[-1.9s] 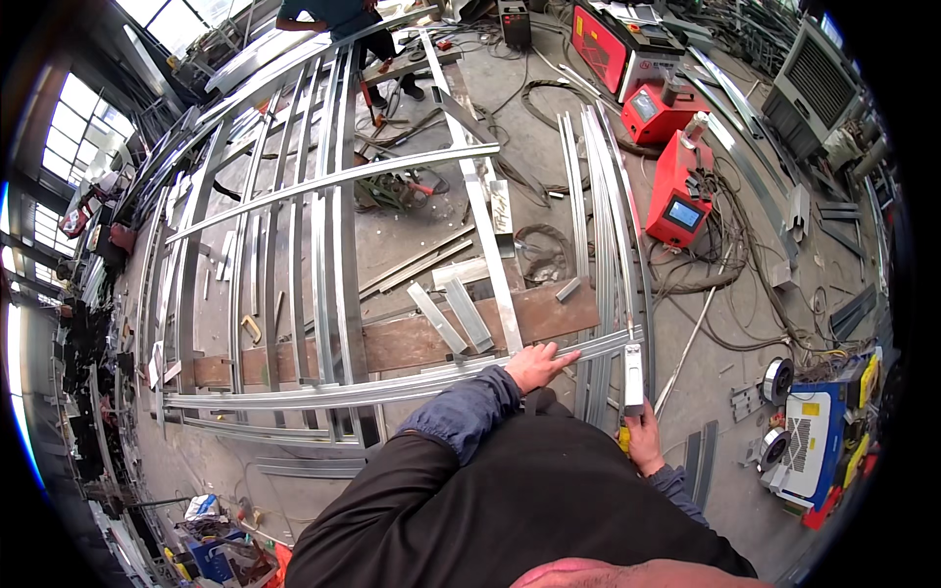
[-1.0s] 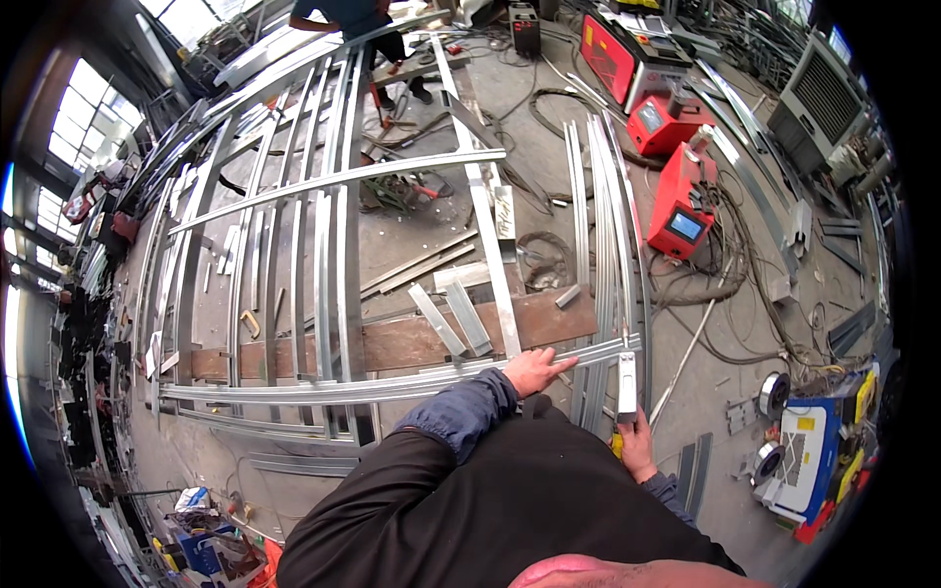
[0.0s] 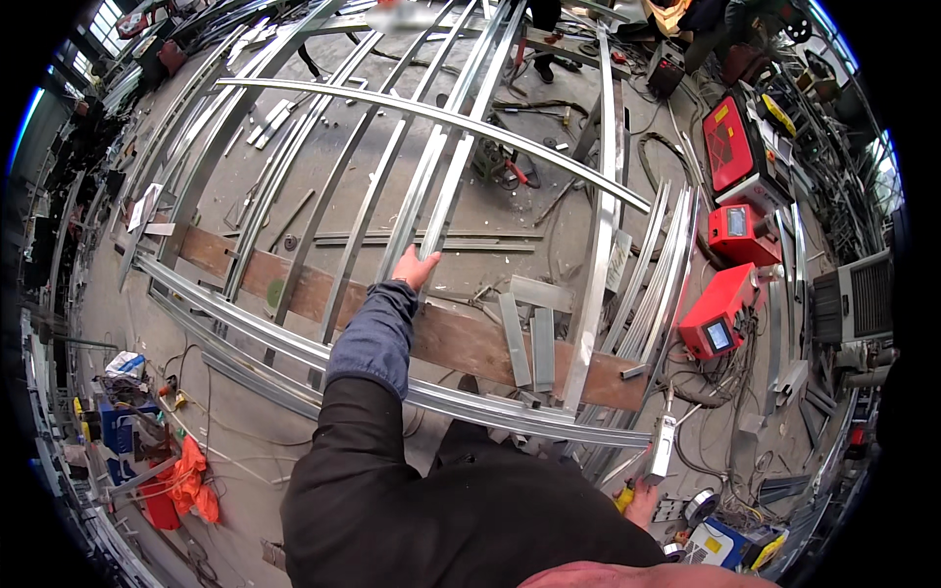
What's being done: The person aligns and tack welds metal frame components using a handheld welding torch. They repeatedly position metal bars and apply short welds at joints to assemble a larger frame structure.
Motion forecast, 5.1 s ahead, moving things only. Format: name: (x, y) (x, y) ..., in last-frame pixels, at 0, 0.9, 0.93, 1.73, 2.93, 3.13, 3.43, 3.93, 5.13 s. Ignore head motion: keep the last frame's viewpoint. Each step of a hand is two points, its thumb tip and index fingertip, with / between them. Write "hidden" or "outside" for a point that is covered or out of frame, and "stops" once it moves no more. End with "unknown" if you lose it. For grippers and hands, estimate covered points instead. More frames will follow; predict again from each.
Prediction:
handheld welding torch: (663, 448) (635, 424) (633, 428) (622, 457) (614, 445) stops
short square metal tube spacer: hidden hidden hidden (480, 381) (497, 397) stops
left hand: (447, 254)/(417, 245) (515, 386)/(509, 364) (517, 391)/(511, 371) (491, 393)/(489, 375) (503, 408)/(504, 397) stops
right hand: (644, 478)/(638, 479) (618, 458)/(626, 440) (617, 458)/(624, 440) (613, 486)/(629, 455) (605, 478)/(614, 453) stops

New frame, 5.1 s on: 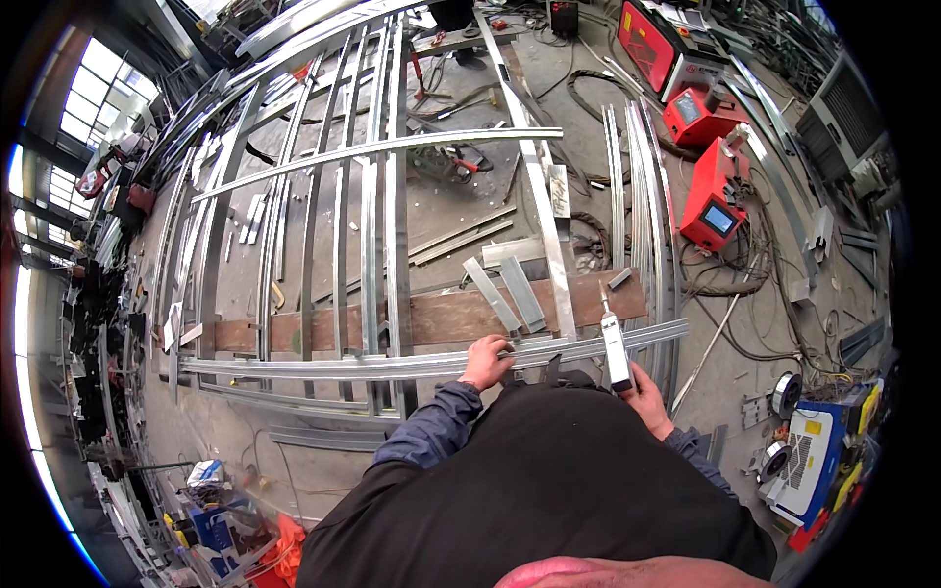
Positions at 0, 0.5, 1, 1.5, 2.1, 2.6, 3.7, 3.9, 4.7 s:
handheld welding torch: (616, 353) (616, 353) (615, 353) (618, 350) (713, 299) (730, 323) (694, 400) (695, 400) (694, 382)
long grooved metal rail: (434, 363) (434, 363) (434, 363) (434, 363) (434, 363) (434, 363) (434, 363) (495, 346) (487, 359)
short square metal tube spacer: (504, 351) (504, 352) (501, 352) (494, 338) (516, 334) stops
left hand: (511, 361)/(511, 349) (509, 361)/(508, 350) (508, 360)/(505, 348) (494, 352)/(495, 337) (667, 411)/(670, 396) (672, 434)/(680, 416) (627, 353)/(641, 315) (634, 349)/(634, 315) (634, 345)/(628, 327)
right hand: (619, 388)/(625, 361) (620, 389)/(626, 361) (622, 387)/(624, 356) (622, 383)/(625, 357) (702, 338)/(684, 325) (728, 351)/(704, 324) (687, 425)/(684, 411) (688, 426)/(684, 410) (695, 406)/(681, 395)

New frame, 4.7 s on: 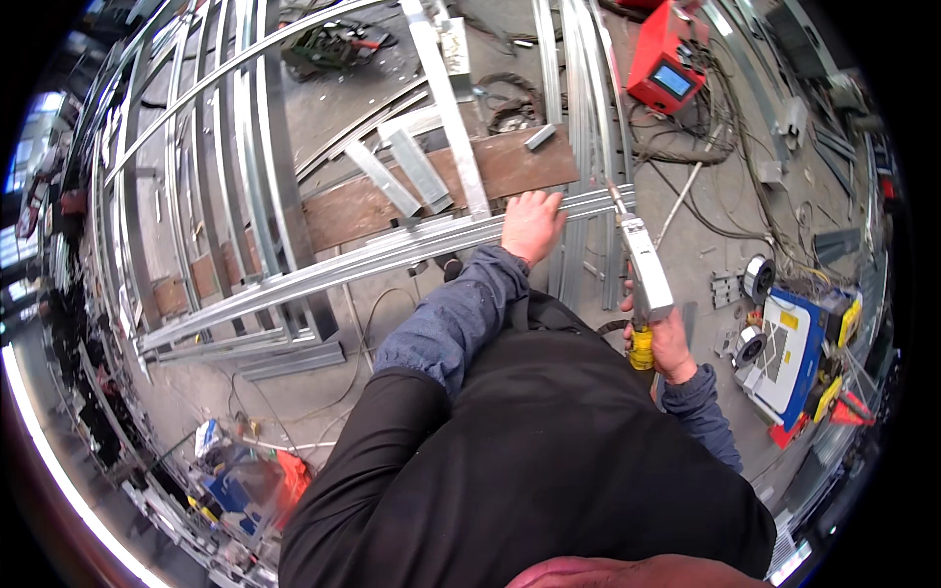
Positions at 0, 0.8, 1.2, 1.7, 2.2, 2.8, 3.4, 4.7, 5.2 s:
handheld welding torch: (645, 272) (571, 244) (555, 245) (508, 254) (559, 232) (645, 245) (697, 282) (609, 147) (518, 73)
long grooved metal rail: (400, 250) (340, 269) (330, 274) (347, 265) (394, 251) (382, 247) (396, 207) (402, 244) (422, 309)
left hand: (566, 219)/(557, 197) (530, 236)/(514, 202) (531, 238)/(515, 211) (533, 233)/(515, 212) (517, 242)/(510, 207) (485, 243)/(487, 219) (460, 228)/(459, 202) (462, 247)/(463, 216) (489, 279)/(500, 235)
right hand: (648, 306)/(630, 286) (596, 266)/(577, 256) (590, 264)/(572, 254) (553, 278)/(531, 252) (587, 274)/(565, 240) (638, 292)/(642, 253) (678, 298)/(678, 270) (597, 174)/(586, 164) (513, 74)/(505, 81)

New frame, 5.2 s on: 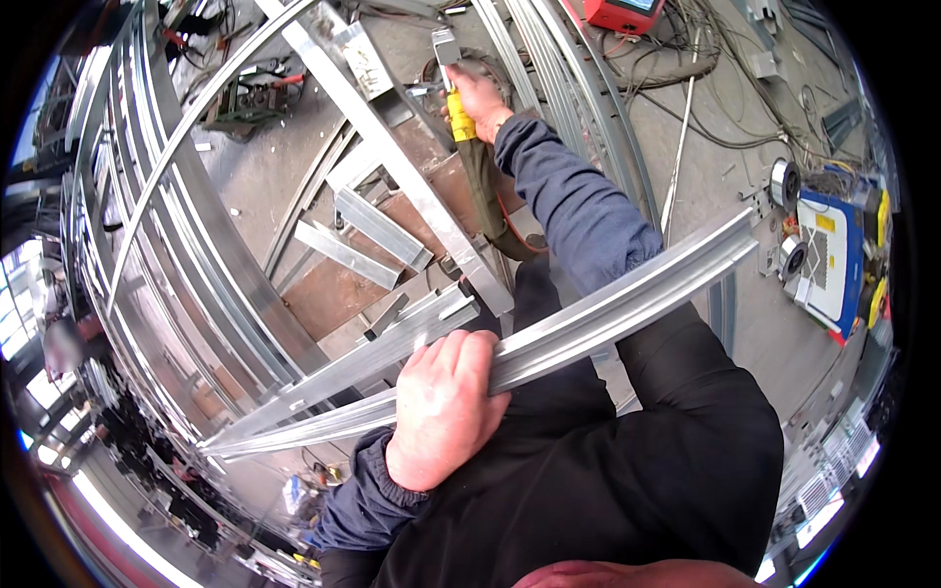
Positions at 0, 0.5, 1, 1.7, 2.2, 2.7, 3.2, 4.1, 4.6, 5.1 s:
handheld welding torch: (448, 62) (426, 73) (432, 74) (330, 149) (335, 180) stops
long grooved metal rail: (441, 385) (445, 378) (447, 368) (448, 379) (454, 417) (458, 408) (441, 370) (458, 310) (451, 314) (437, 322)
left hand: (495, 392)/(491, 345) (498, 391)/(496, 340) (494, 382)/(491, 328) (495, 382)/(492, 331) (515, 410)/(515, 371) (516, 395)/(517, 368) (497, 358)/(491, 319) (487, 310)/(487, 277) (475, 291)/(485, 272) (433, 306)/(446, 261)
right hand: (445, 64)/(440, 74) (430, 76)/(439, 85) (442, 75)/(443, 88) (353, 150)/(359, 150) (471, 254)/(470, 237) (475, 299)/(479, 294) (483, 302)/(481, 291) (519, 294)/(504, 281) (519, 276)/(504, 274) (516, 276)/(503, 274)

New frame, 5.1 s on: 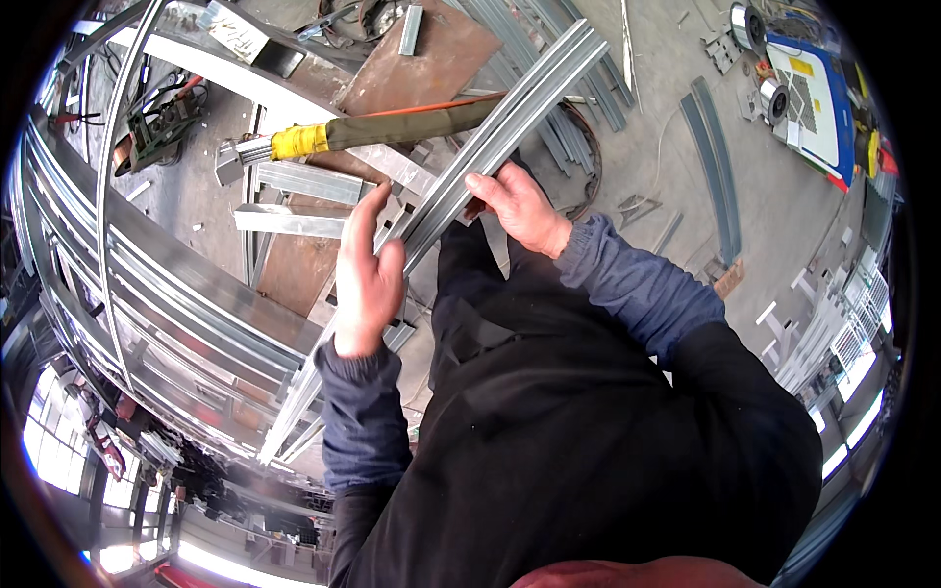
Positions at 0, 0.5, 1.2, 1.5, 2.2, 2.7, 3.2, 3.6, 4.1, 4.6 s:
handheld welding torch: (240, 157) (240, 157) (240, 157) (240, 157) (240, 157) (240, 157) (240, 157) (240, 159) (252, 126) outside
long grooved metal rail: (400, 257) (380, 277) (377, 284) (376, 277) (339, 332) (337, 329) (335, 326) (334, 326) (330, 336) (335, 324)
left hand: (389, 242)/(385, 188) (418, 263)/(396, 234) (416, 257)/(397, 228) (411, 266)/(419, 222) (431, 252)/(429, 215) (422, 250)/(412, 216) (437, 227)/(423, 208) (438, 226)/(420, 203) (455, 224)/(441, 194) (435, 228)/(424, 202)
right hand: (470, 177)/(456, 179) (473, 174)/(475, 197) (461, 210)/(431, 182) (461, 216)/(437, 178) (475, 195)/(447, 168) (461, 191)/(431, 165) (462, 192)/(429, 164) (336, 134)/(294, 128) (299, 128)/(274, 105) outside

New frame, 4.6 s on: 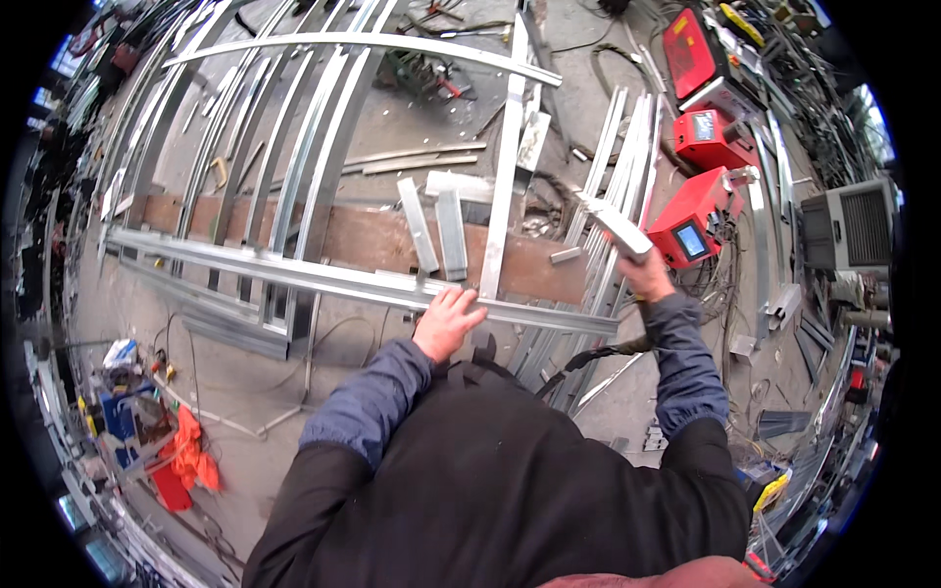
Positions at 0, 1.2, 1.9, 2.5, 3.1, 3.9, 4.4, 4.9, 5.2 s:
handheld welding torch: (619, 229) (432, 266) (355, 244) (359, 232) (329, 241) (319, 237) stops
long grooved metal rail: (360, 284) (324, 277) (326, 285) (306, 273) (299, 276) stops
left hand: (468, 325)/(482, 310) (480, 324)/(491, 314) (494, 337)/(511, 317) (390, 311)/(387, 283) (394, 315)/(390, 297) stops
right hand: (620, 261)/(617, 236) (457, 304)/(453, 277) (372, 269)/(377, 260) (375, 253)/(383, 248) (348, 264)/(351, 260) (342, 256)/(345, 251) (344, 259)/(353, 260) stops

